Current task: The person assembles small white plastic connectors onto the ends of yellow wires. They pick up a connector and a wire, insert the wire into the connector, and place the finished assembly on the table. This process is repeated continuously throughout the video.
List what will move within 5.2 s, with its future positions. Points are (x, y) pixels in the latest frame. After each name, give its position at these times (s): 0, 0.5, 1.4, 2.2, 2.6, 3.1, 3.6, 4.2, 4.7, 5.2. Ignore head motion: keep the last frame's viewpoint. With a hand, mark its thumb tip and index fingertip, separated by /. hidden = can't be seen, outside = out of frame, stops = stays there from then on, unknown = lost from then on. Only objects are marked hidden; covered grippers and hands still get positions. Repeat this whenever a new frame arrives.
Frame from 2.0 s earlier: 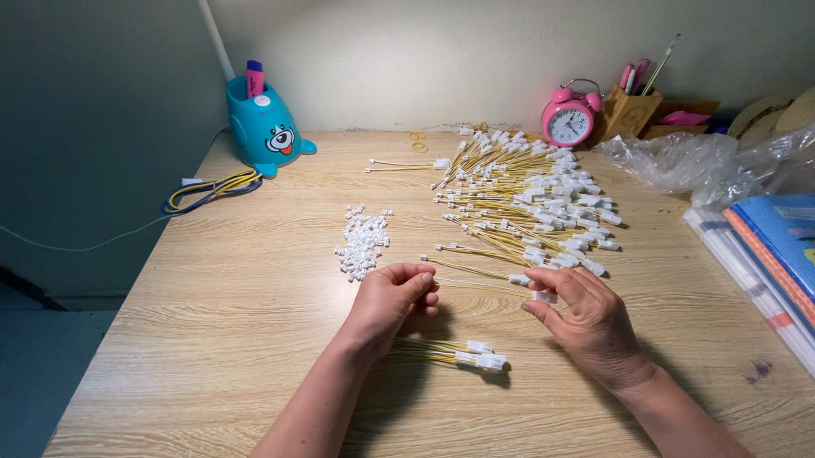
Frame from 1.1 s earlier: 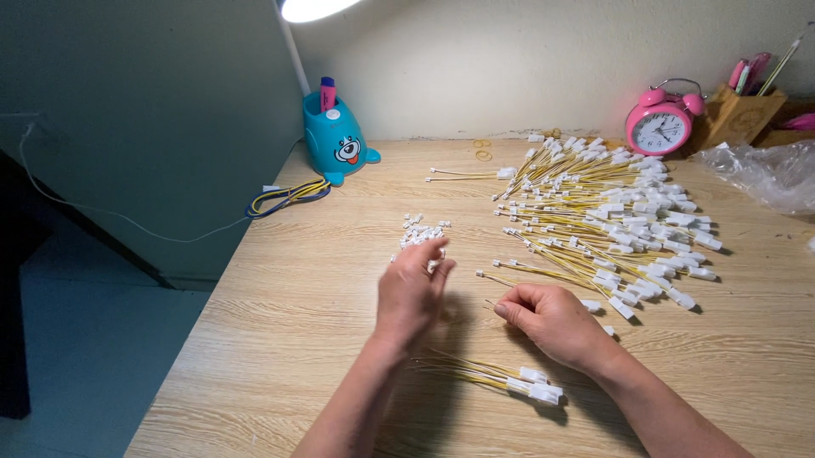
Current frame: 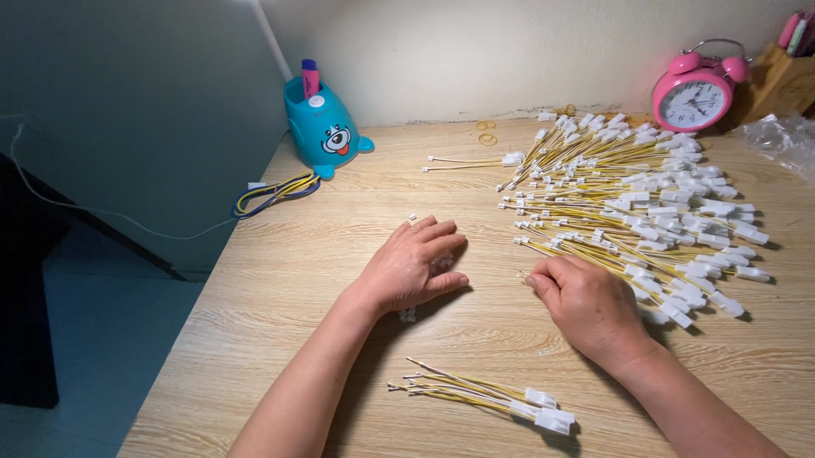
yellow wire pair with white plug: (525, 276) (527, 282) (526, 288) (518, 299) (515, 299) (516, 292) (527, 291) (538, 307) (538, 309) (536, 314)
small white connector: hidden hidden (494, 289) (503, 293) (507, 300) (509, 294) (507, 289) (516, 301) (518, 305) (519, 309)
left hand: (472, 279)/(466, 240) (410, 219)/(417, 206) (490, 294)/(492, 286) (499, 292)/(503, 304) (510, 299)/(512, 313) (511, 300)/(509, 304) (505, 294)/(506, 297) (512, 301)/(515, 300) (512, 309)/(513, 308) (512, 313)/(511, 313)
right hand: (533, 277)/(537, 279) (535, 283)/(540, 287) (529, 292)/(529, 307) (517, 304)/(509, 310) (512, 303)/(508, 307) (516, 293)/(515, 301) (534, 290)/(532, 299) (535, 301)/(539, 314) (538, 303)/(552, 325) (542, 310)/(555, 329)

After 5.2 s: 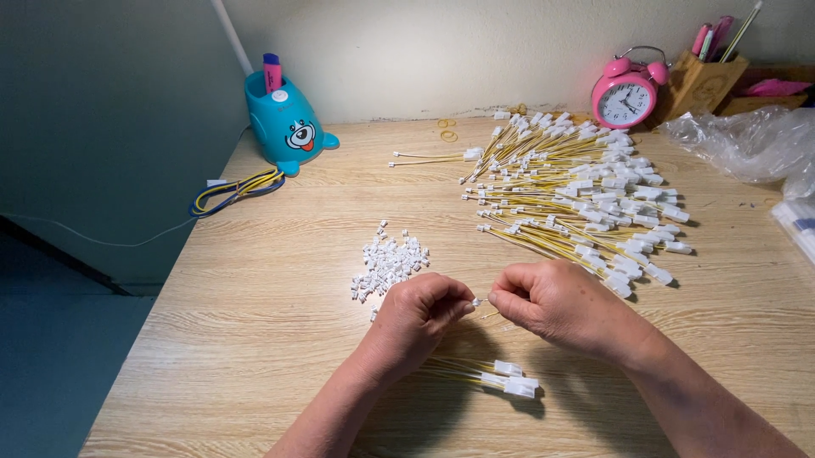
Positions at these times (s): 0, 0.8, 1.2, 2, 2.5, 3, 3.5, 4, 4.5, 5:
yellow wire pair with white plug: (493, 305) (494, 307) (491, 310) (485, 290) (502, 283) (484, 287) (488, 281) stops
small white connector: (476, 302) (477, 302) (477, 304) (463, 288) (466, 288) (461, 285) (468, 289) stops
left hand: (470, 305)/(469, 306) (473, 306)/(475, 308) (475, 309)/(477, 309) (463, 287)/(465, 295) (462, 289)/(463, 296) (459, 289)/(460, 294) (465, 294)/(465, 294) stops
right hand: (498, 300)/(511, 318) (495, 300)/(513, 318) (487, 300)/(505, 315) (479, 292)/(476, 299) (484, 290)/(491, 295) (480, 296)/(478, 297) (484, 287)/(490, 293) (486, 287)/(494, 299) stops

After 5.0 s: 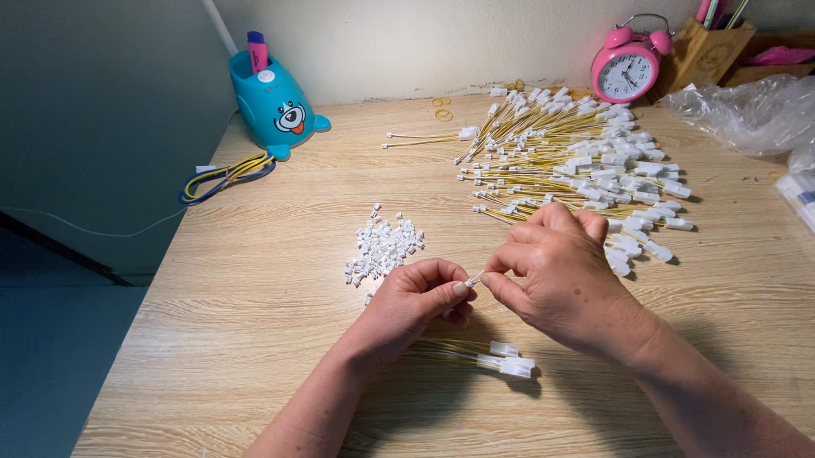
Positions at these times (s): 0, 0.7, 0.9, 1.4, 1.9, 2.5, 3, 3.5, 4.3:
yellow wire pair with white plug: (488, 272) (487, 277) (485, 277) (491, 282) (497, 282) (530, 246) stops
small white connector: (469, 282) (470, 283) (470, 282) (471, 283) (472, 285) (490, 243) (491, 221) stops
yellow wire pair with white plug: hidden hidden hidden hidden hidden hidden (457, 347) (472, 350) (511, 281)
left hand: (468, 285)/(468, 291) (471, 289)/(471, 293) (469, 287)/(470, 291) (466, 287)/(468, 290) (467, 288)/(469, 290) (438, 265)/(444, 254) (444, 277)/(451, 264) (460, 291)/(467, 288) (458, 295)/(460, 299)
right hand: (481, 276)/(496, 285) (480, 280)/(491, 290) (479, 283)/(493, 286) (482, 289)/(487, 288) (477, 292)/(481, 294) (510, 251)/(503, 251) (486, 358)/(491, 347) (501, 357)/(509, 360) (563, 264)/(554, 261)

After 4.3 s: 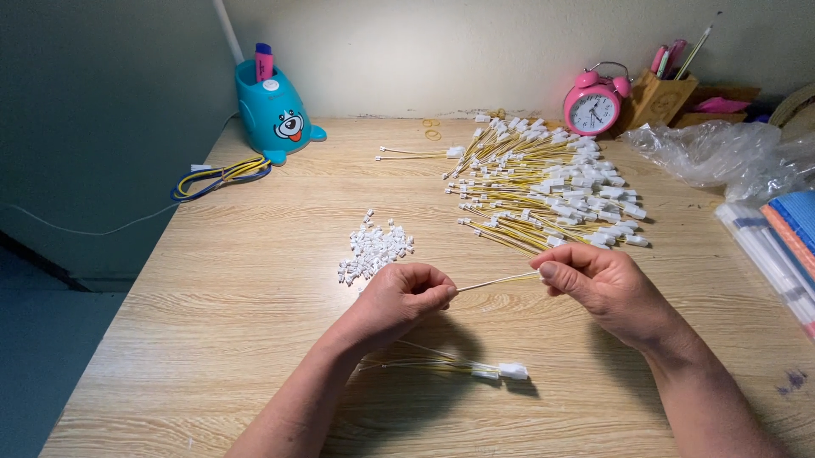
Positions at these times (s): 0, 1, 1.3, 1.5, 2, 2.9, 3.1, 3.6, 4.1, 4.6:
yellow wire pair with white plug: (497, 281) (461, 278) (461, 278) (462, 278) (463, 276) (485, 266) (487, 269) (449, 267) (448, 270) (445, 276)
left hand: (450, 293)/(450, 297) (453, 280)/(451, 279) (452, 279)/(446, 284) (451, 275)/(446, 281) (455, 273)/(451, 277) (429, 262)/(425, 264) (434, 267)/(430, 268) (439, 269)/(437, 273) (419, 259)/(418, 256) (371, 212)/(358, 209)
right hand: (542, 267)/(534, 265) (465, 282)/(461, 287) (466, 282)/(462, 283) (464, 281)/(461, 283) (468, 277)/(466, 280) (543, 271)/(529, 283) (539, 269)/(534, 295) (453, 266)/(449, 268) (452, 272)/(451, 273) (449, 274)/(450, 285)

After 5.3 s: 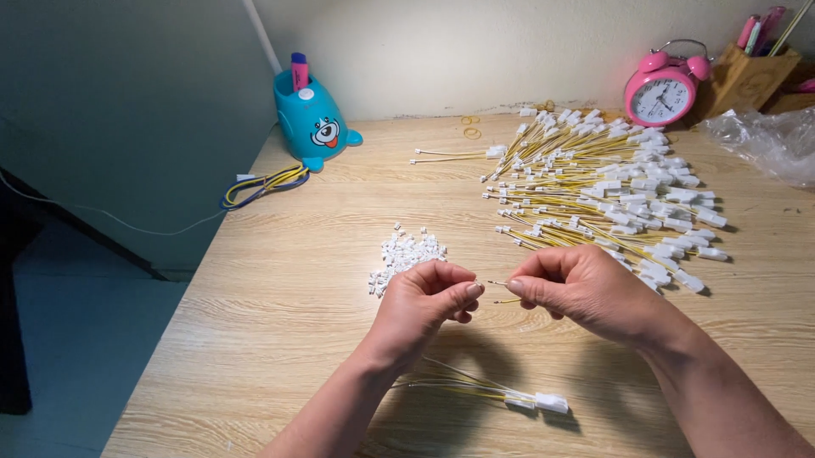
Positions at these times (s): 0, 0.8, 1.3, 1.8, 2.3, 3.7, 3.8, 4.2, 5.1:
yellow wire pair with white plug: (509, 291) (508, 304) (511, 305) (512, 303) stops
small white connector: (479, 286) (486, 297) (490, 297) (492, 298) stops
left hand: (477, 286)/(469, 281) (485, 302)/(483, 291) (485, 301)/(486, 292) (486, 302)/(487, 294) (489, 305)/(484, 286) (489, 302)/(483, 285) (489, 302)/(484, 285) (491, 304)/(483, 285) (495, 305)/(499, 295)
right hand: (510, 288)/(512, 300) (511, 297)/(517, 313) (512, 295)/(519, 312) (516, 302)/(518, 315) (513, 302)/(518, 314) (517, 300)/(519, 310) (517, 301)/(519, 311) (519, 304)/(520, 314) (521, 306)/(525, 318)

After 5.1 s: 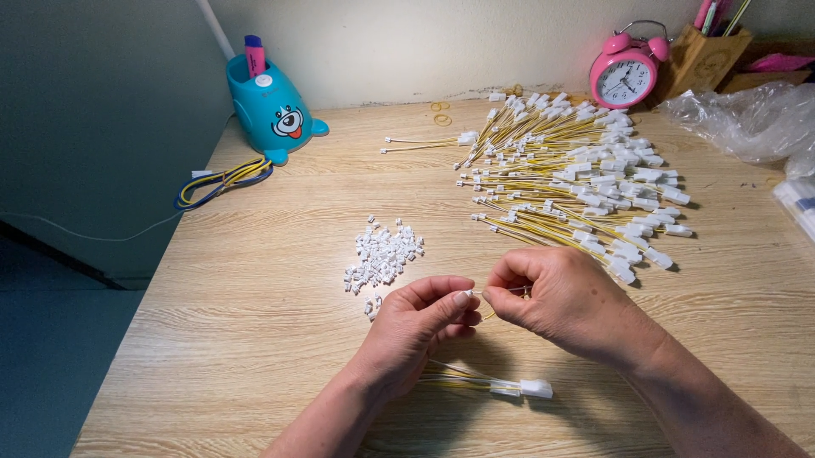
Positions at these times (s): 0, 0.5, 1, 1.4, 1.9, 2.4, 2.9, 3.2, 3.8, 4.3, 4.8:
yellow wire pair with white plug: (490, 295) (495, 295) (489, 298) (489, 297) (489, 297) (487, 298) (482, 288) (482, 279) stops
small white connector: (469, 294) (457, 283) (467, 291) (470, 291) (471, 293) (472, 294) (462, 286) (457, 280) (458, 280) (462, 283) (464, 284)
left hand: (467, 297)/(471, 286) (454, 285)/(464, 288) (461, 290)/(473, 292) (464, 291)/(474, 293) (465, 293)/(474, 300) (468, 295)/(477, 301) (458, 284)/(466, 294) (452, 280)/(460, 287) (454, 281)/(465, 286) (458, 284)/(468, 290) (460, 284)/(468, 291)
right hand: (494, 296)/(498, 308) (501, 290)/(501, 300) (494, 292)/(494, 301) (494, 292)/(493, 298) (487, 297)/(491, 307) (486, 295)/(488, 307) (477, 294)/(473, 295) (479, 290)/(474, 284) (486, 283)/(487, 291) stops

